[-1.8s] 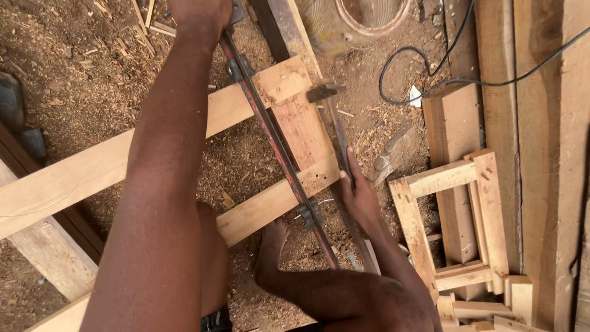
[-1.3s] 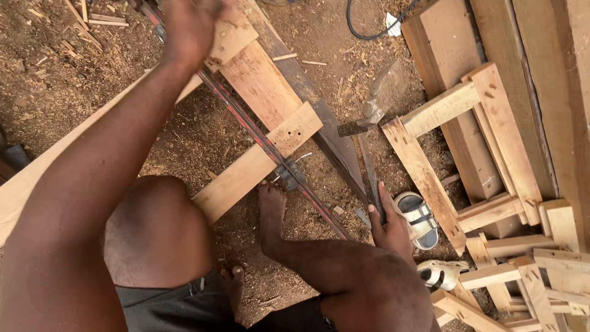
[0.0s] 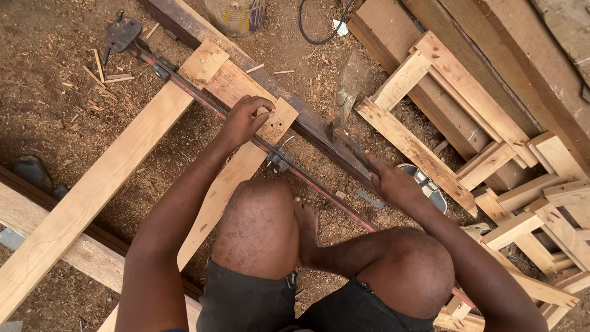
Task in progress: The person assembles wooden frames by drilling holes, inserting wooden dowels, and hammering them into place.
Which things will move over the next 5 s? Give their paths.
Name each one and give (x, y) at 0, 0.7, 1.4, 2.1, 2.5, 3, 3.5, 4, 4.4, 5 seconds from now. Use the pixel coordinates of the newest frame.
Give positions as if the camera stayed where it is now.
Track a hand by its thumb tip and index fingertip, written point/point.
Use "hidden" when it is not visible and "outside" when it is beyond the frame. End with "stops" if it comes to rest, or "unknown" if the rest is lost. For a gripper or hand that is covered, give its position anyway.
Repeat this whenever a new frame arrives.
wooden-handled hammer: (360, 156) (358, 171) (355, 171) (335, 153) (341, 145) (388, 147) (385, 159) (339, 156) (397, 173) (322, 153)
small wooden dowel: (268, 113) (283, 129) hidden hidden hidden (286, 133) stops
left hand: (272, 115)/(272, 109) (279, 132)/(277, 128) (285, 134)/(283, 132) (286, 138)/(285, 134) (286, 139)/(285, 133) (263, 100)/(267, 90) (266, 97)/(253, 90) (265, 104)/(251, 78) stops
right hand: (369, 175)/(368, 152) (365, 199)/(369, 174) (364, 199)/(370, 174) (348, 181)/(355, 156) (353, 180)/(361, 155) (374, 184)/(393, 164) (357, 172)/(360, 168) (341, 179)/(347, 174) (356, 177)/(360, 173) (337, 176)/(345, 169)

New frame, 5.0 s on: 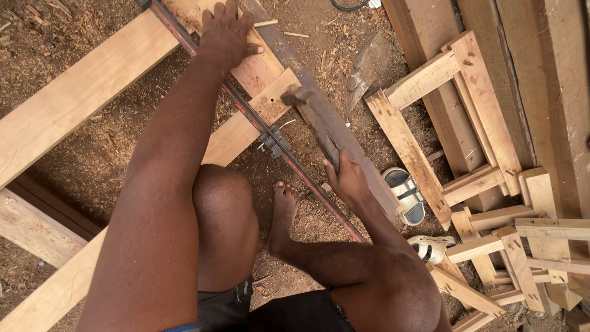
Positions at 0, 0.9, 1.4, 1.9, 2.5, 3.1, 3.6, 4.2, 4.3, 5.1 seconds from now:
wooden-handled hammer: (318, 131) (313, 135) (317, 128) (315, 117) (360, 121) (342, 129) (309, 139) (347, 151) stops
small wooden dowel: hidden hidden hidden hidden hidden hidden hidden (267, 62) (268, 66) (268, 89)
left hand: (260, 56)/(245, 21) (259, 48)/(244, 17) (257, 46)/(242, 16) (255, 50)/(240, 21) (256, 47)/(239, 19) (259, 47)/(244, 19) (257, 43)/(240, 13) (266, 55)/(268, 35) (269, 60)/(269, 47) (271, 87)/(267, 82)
right hand: (330, 161)/(339, 154) (323, 163)/(336, 159) (323, 159)/(334, 155) (325, 151)/(335, 145) (349, 154)/(356, 151) (336, 156)/(352, 150) (320, 168)/(332, 163) (351, 184)/(355, 183) stops

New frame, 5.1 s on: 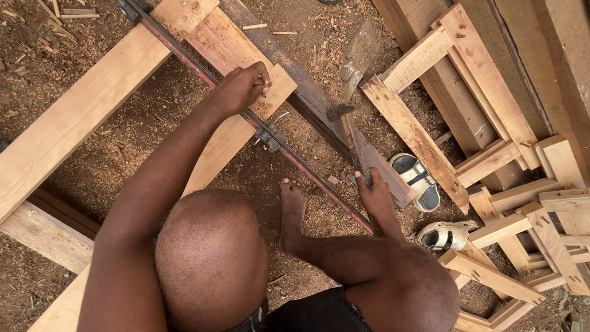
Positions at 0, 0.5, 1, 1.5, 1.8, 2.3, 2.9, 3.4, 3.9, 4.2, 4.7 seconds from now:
wooden-handled hammer: (352, 144) (347, 133) (332, 125) (328, 113) (322, 110) (337, 110) (396, 154) (374, 143) (340, 131) (376, 106) (397, 115)
small wooden dowel: (265, 89) (269, 95) (270, 94) (270, 97) stops
left hand: (267, 87)/(263, 82) (270, 98)/(266, 93) (270, 99)/(265, 99) (268, 100)/(263, 99) (266, 98)/(262, 98) (235, 62)/(239, 44) (223, 63)/(237, 41) (223, 65)/(236, 42) (225, 69)/(239, 43) stops
right hand: (358, 173)/(362, 175) (354, 174)/(363, 167) (343, 165)/(352, 149) (337, 155)/(348, 147) (338, 155)/(347, 148) (345, 150)/(355, 148) (361, 165)/(364, 146) (349, 154)/(343, 152) (339, 151)/(345, 135) (365, 142)/(367, 138) (368, 155)/(360, 150)

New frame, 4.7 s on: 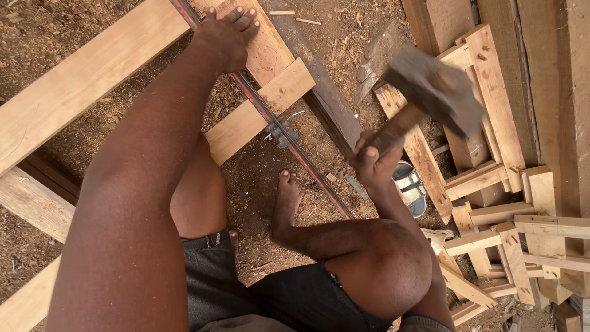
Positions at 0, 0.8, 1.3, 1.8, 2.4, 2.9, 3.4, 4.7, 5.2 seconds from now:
wooden-handled hammer: (407, 118) (336, 100) (337, 108) (363, 98) (352, 92) (342, 88) stops
long red bar clamp: (277, 125) (277, 125) (277, 125) (277, 125) (277, 125) (252, 127) (257, 128) (220, 101) (252, 127)
left hand: (240, 49)/(258, 23) (242, 42)/(257, 15) (239, 44)/(256, 17) (243, 49)/(256, 22) (234, 45)/(233, 52) outside outside outside outside
right hand: (371, 153)/(363, 148) (341, 140)/(352, 136) (341, 132)/(353, 124) (366, 113)/(368, 120) outside outside outside (160, 0)/outside outside

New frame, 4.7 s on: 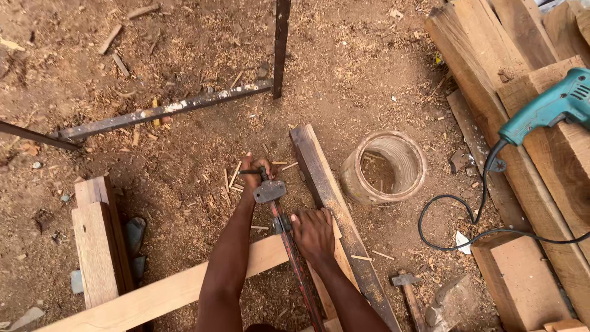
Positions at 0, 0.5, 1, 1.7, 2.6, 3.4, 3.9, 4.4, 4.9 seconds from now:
long red bar clamp: (304, 286) (326, 327) outside (323, 317) outside (309, 275) (307, 271) (309, 277) (313, 274)
left hand: (248, 152)/(268, 171) (248, 145)/(268, 164) (241, 156)/(276, 160) (260, 146)/(268, 160) (285, 163)/(289, 167) (313, 121)/(301, 141) (292, 134)/(291, 137) (250, 129)/(244, 151) (298, 125)/(293, 136)
right hand: (296, 218)/(300, 214) (297, 212)/(302, 208) (300, 211)/(303, 210) (297, 200)/(302, 197) (301, 204)/(307, 203) (310, 186)/(317, 185) (317, 182)/(321, 187) (315, 181)/(321, 182) (316, 179)/(319, 182)

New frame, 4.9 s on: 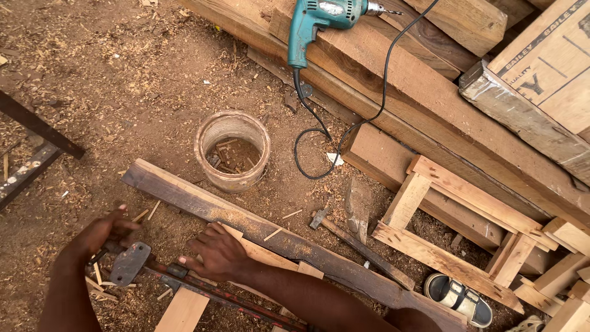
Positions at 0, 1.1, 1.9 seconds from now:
long red bar clamp: (263, 314) (283, 324) outside
left hand: (128, 212)/(138, 221) outside outside
right hand: (183, 261)/(195, 249) (360, 315)/(353, 293) outside

